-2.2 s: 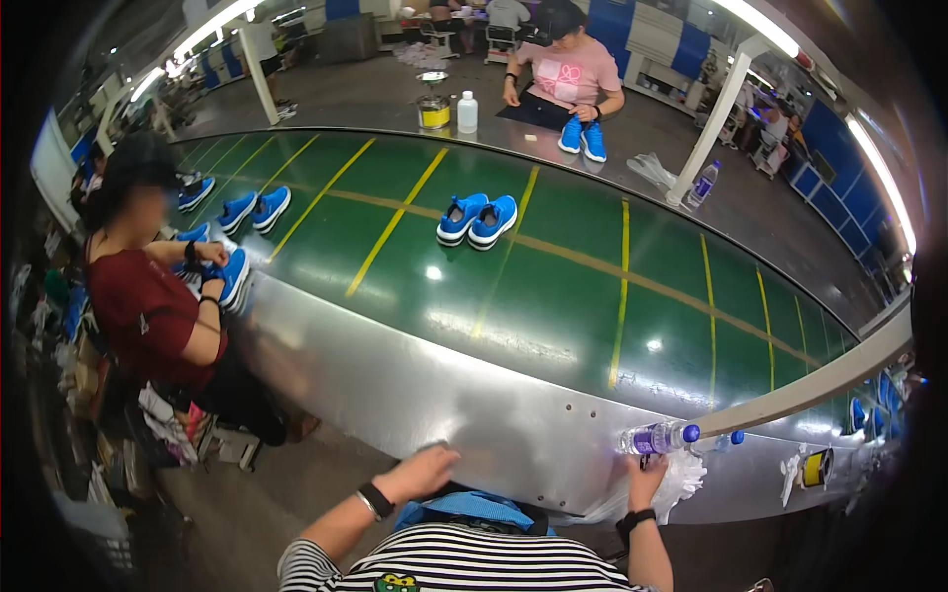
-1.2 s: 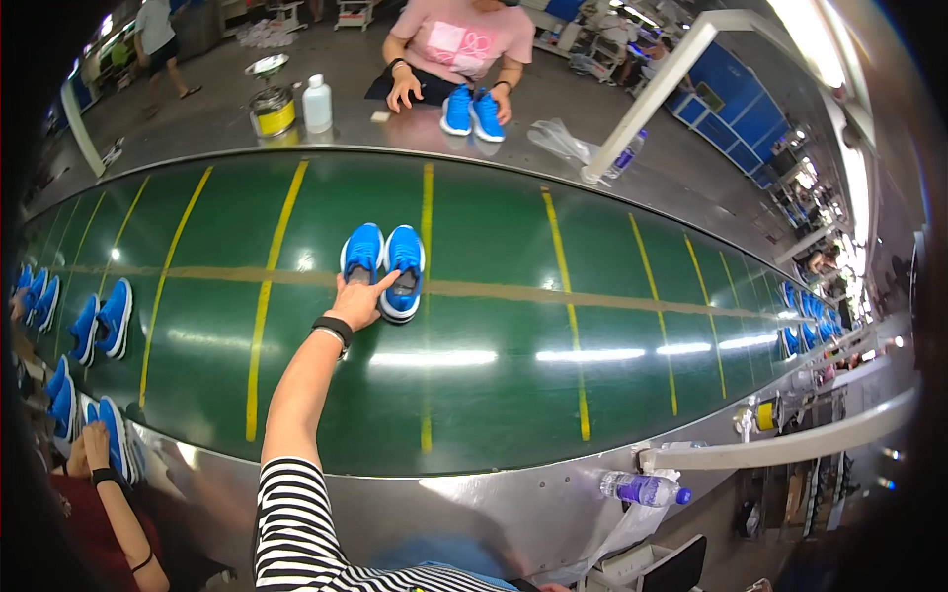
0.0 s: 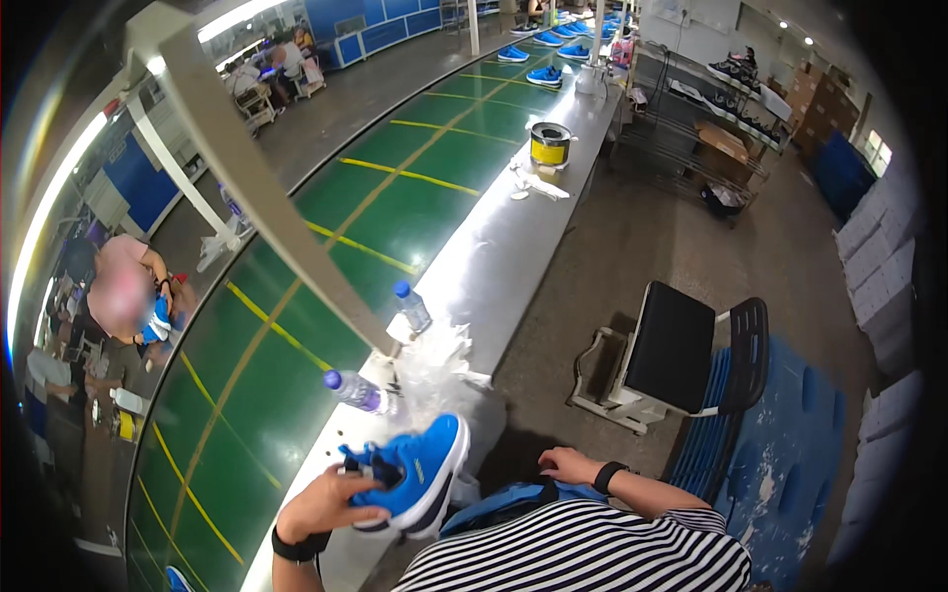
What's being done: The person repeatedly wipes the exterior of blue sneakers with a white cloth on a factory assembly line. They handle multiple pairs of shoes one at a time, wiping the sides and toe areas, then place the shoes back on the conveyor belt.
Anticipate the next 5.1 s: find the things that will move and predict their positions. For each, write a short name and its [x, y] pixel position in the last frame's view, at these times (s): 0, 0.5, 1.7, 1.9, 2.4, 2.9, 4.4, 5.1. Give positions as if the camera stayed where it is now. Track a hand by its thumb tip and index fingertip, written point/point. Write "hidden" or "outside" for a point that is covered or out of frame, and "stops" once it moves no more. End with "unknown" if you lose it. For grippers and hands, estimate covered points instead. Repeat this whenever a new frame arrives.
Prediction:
blue sneaker with white sole: [370, 466] [466, 261] [479, 255] [480, 249] [471, 240] [472, 247] [476, 253] [482, 270]
blue sneaker with white sole: [416, 474] [508, 255] [491, 215] [492, 210] [494, 202] [500, 206] [486, 216] [496, 224]
left hand: [384, 519]/[382, 492] [511, 311]/[499, 299] [492, 269]/[484, 274] [489, 264]/[484, 268] [484, 259]/[457, 259] [488, 272]/[451, 261] [492, 273]/[460, 276] [464, 284]/[475, 292]
right hand: [541, 476]/[540, 466] [536, 294]/[534, 275] [514, 222]/[503, 225] [510, 215]/[502, 220] [515, 209]/[498, 205] [523, 218]/[503, 201] [512, 232]/[493, 215] [507, 219]/[500, 229]

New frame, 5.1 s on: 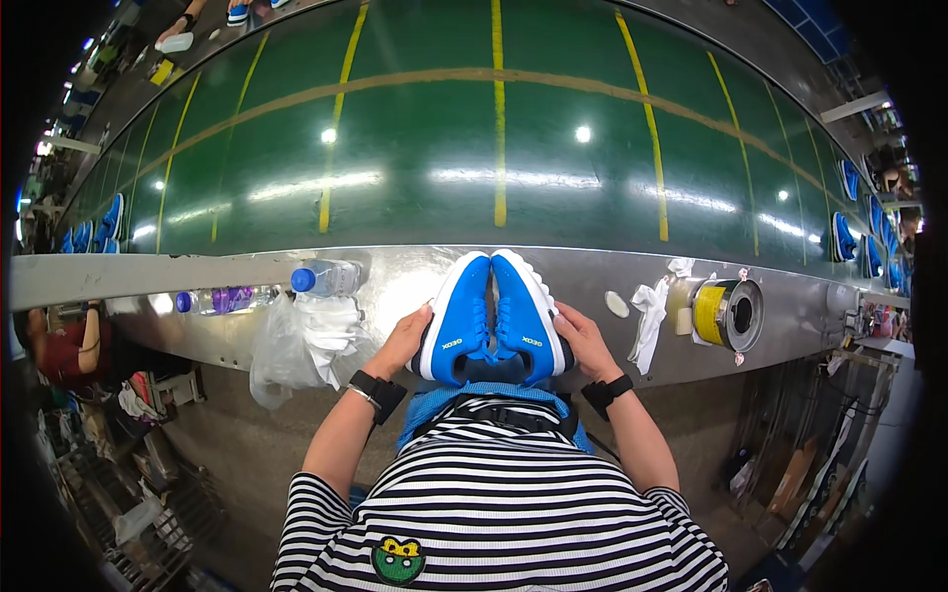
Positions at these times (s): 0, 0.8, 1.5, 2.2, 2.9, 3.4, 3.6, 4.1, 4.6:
blue sneaker with white sole: [458, 320] [459, 300] [448, 286] [446, 306] [440, 312] [432, 378] [431, 391] [438, 396] [445, 399]
blue sneaker with white sole: [526, 317] [531, 305] [534, 295] [533, 310] stops
small white oval eraser: [616, 303] [616, 303] [616, 303] [616, 303] [626, 314] [494, 395] [476, 411] hidden hidden
left hand: [427, 306]/[441, 312] [432, 275]/[442, 283] [415, 260]/[442, 273] [434, 301]/[418, 291] [427, 303]/[431, 299] [425, 358]/[446, 361] [423, 369]/[445, 379] [430, 377]/[446, 376] [439, 382]/[447, 369]
right hand: [556, 318]/[548, 305] [571, 294]/[548, 297] [576, 289]/[553, 288] [545, 329]/[557, 307] [624, 309]/[619, 306] [490, 405]/[475, 380] [472, 414]/[469, 393] [447, 426]/[458, 426] [452, 425]/[467, 428]

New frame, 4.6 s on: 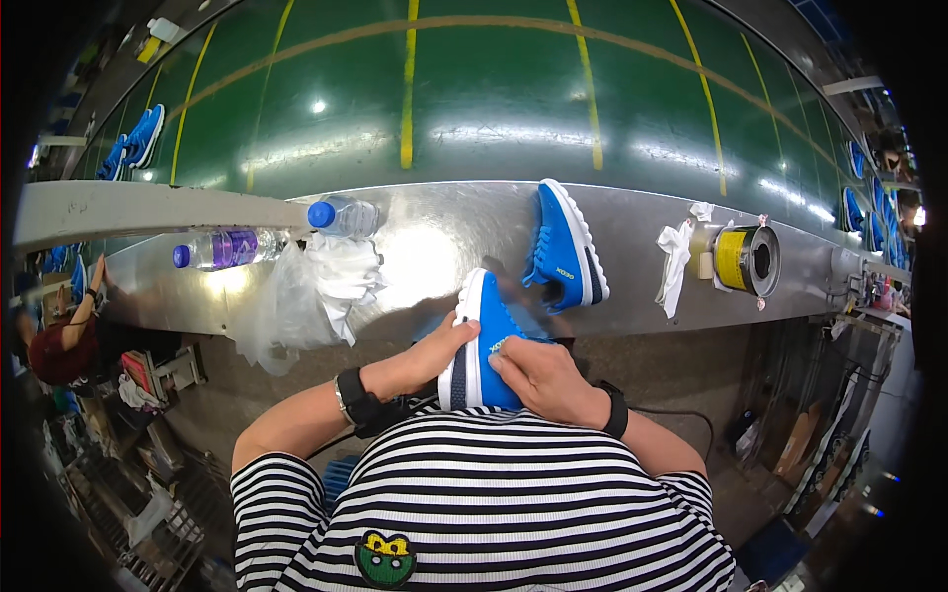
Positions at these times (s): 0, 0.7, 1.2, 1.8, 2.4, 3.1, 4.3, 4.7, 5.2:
blue sneaker with white sole: [480, 342] [482, 345] [469, 301] [476, 395] [475, 397] [484, 399] [488, 398] [492, 399] [502, 402]
small white oval eraser: hidden hidden [521, 300] [519, 306] [542, 362] hidden hidden [548, 334] [557, 323]
left hand: [476, 321]/[478, 310] [469, 318]/[485, 330] [445, 303]/[464, 291] [506, 398]/[509, 363] [513, 393]/[517, 375] [525, 400]/[522, 387] [524, 400]/[520, 388] [530, 401]/[535, 386] [535, 410]/[542, 392]
right hand: [498, 365]/[512, 368] [496, 363]/[506, 367] [526, 296]/[521, 305] [520, 299]/[517, 318] [533, 361]/[542, 359] [545, 382]/[558, 383] [545, 372]/[556, 373] [549, 335]/[556, 341] [558, 320]/[561, 329]

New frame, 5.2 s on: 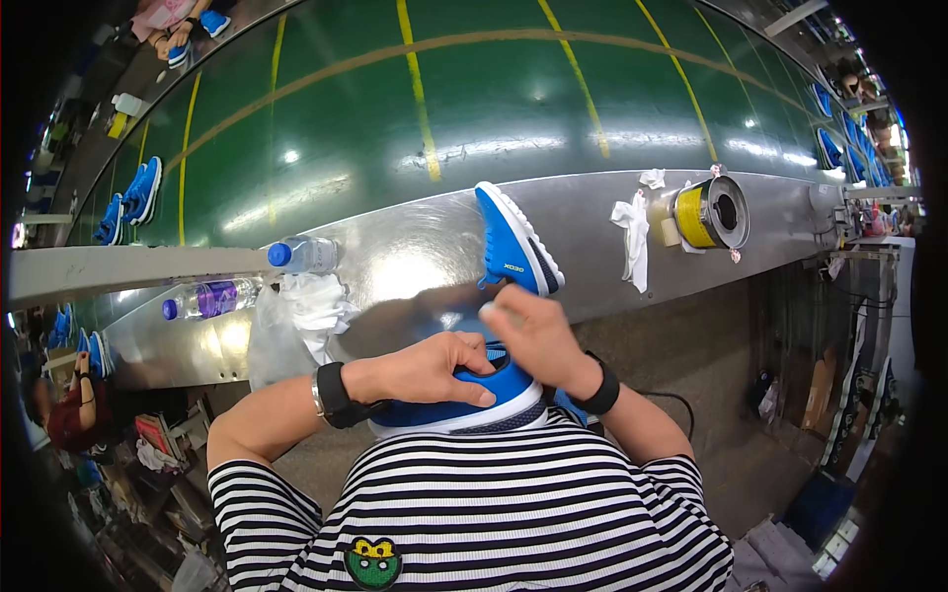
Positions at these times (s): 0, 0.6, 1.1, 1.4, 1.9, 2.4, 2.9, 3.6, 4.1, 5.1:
blue sneaker with white sole: [458, 400] [408, 263] [423, 244] [433, 242] [442, 249] [437, 238] [438, 247] [445, 254] [428, 261] [410, 225]
blue sneaker with white sole: [515, 243] [515, 243] [515, 243] [501, 230] [514, 234] [502, 239] [501, 239] [492, 239] [509, 239] [507, 212]
small white oval eraser: [487, 312] [575, 264] [566, 252] stops
left hand: [488, 402]/[495, 384] [427, 298]/[437, 288] [410, 290]/[396, 252] [444, 271]/[430, 260] [431, 282]/[440, 269] [440, 284]/[401, 236] [439, 303]/[388, 243] [452, 293]/[413, 246] [401, 252]/[415, 245] [390, 231]/[426, 218]
right hand: [496, 311]/[503, 319] [579, 263]/[580, 255] [561, 261]/[577, 234] [513, 272]/[542, 223] [551, 263]/[528, 245] [534, 289]/[515, 242] [524, 303]/[519, 239] [507, 286]/[525, 231] [527, 241]/[528, 229] [538, 211]/[494, 215]

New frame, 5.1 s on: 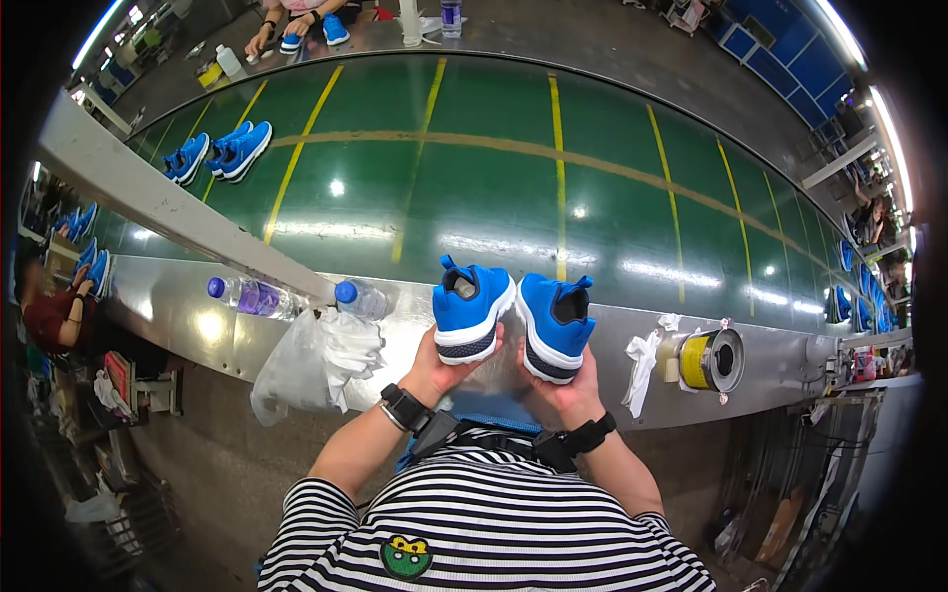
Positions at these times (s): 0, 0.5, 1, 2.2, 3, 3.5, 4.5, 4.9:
blue sneaker with white sole: [471, 311] [464, 319] [465, 334] [468, 333] [457, 338] [454, 337] [466, 397] [450, 386]
white wiping cloth: [640, 366] [640, 366] [640, 366] [640, 366] [694, 391] [703, 362] [522, 414] [499, 403]
left hand: [452, 310]/[485, 310] [440, 310]/[476, 312] [442, 353]/[434, 345] [467, 385]/[469, 362] [460, 389]/[455, 364] [453, 386]/[447, 361] [472, 408]/[458, 397] [484, 420]/[473, 405]
right hand: [577, 331]/[541, 325] [571, 330]/[546, 324] [546, 380]/[548, 368] [569, 414]/[567, 422] [707, 370]/[707, 367] [707, 363]/[707, 362] [521, 409]/[521, 403] [497, 395]/[499, 392]

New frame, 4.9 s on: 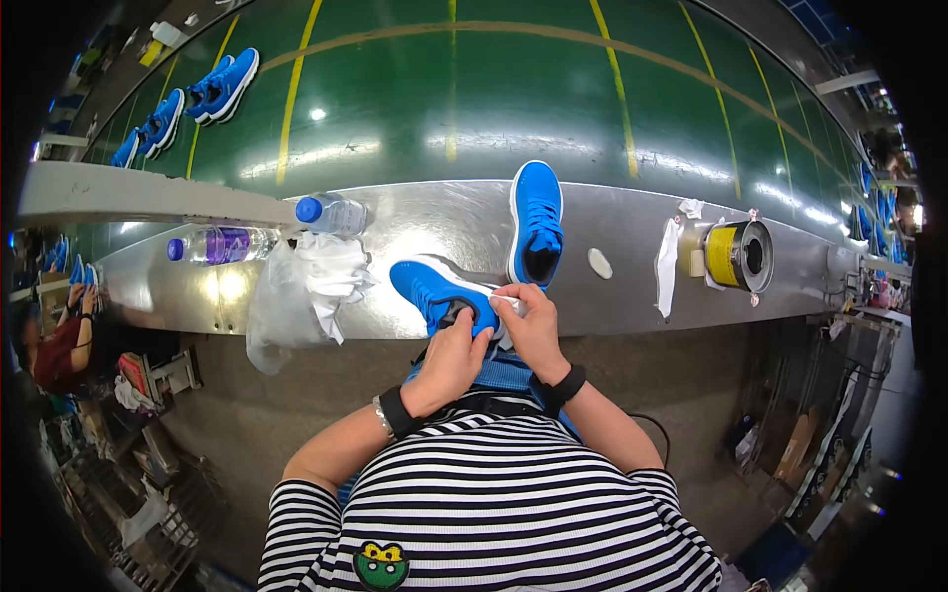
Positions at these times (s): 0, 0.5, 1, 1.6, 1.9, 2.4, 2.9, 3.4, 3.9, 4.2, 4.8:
blue sneaker with white sole: [443, 297] [438, 266] [446, 267] [452, 266] [452, 265] [453, 264] [445, 263] [461, 257] [504, 236] [493, 235] [559, 106]
blue sneaker with white sole: [536, 225] [536, 225] [536, 225] [536, 225] [536, 225] [536, 225] [536, 225] [536, 225] [536, 225] [550, 212] [602, 95]
white wiping cloth: [502, 311] [491, 309] [478, 305] [475, 307] [472, 304] [475, 304] [477, 302] [559, 336] [634, 274] stops
left hand: [487, 333]/[472, 317] [474, 309]/[461, 291] [473, 304]/[458, 290] [476, 303]/[461, 293] [474, 303]/[460, 294] [474, 304]/[461, 297] [475, 304]/[462, 294] [484, 306]/[476, 289] [510, 303]/[510, 266] [504, 295]/[472, 250] [487, 306]/[471, 286]
right hand: [499, 302]/[501, 298] [497, 303]/[498, 298] [485, 300]/[487, 297] [483, 305]/[483, 301] [482, 305]/[483, 299] [483, 305]/[483, 300] [487, 300]/[487, 295] [581, 314]/[580, 308] [564, 309]/[558, 277] [537, 304]/[523, 269] [583, 156]/[583, 131]

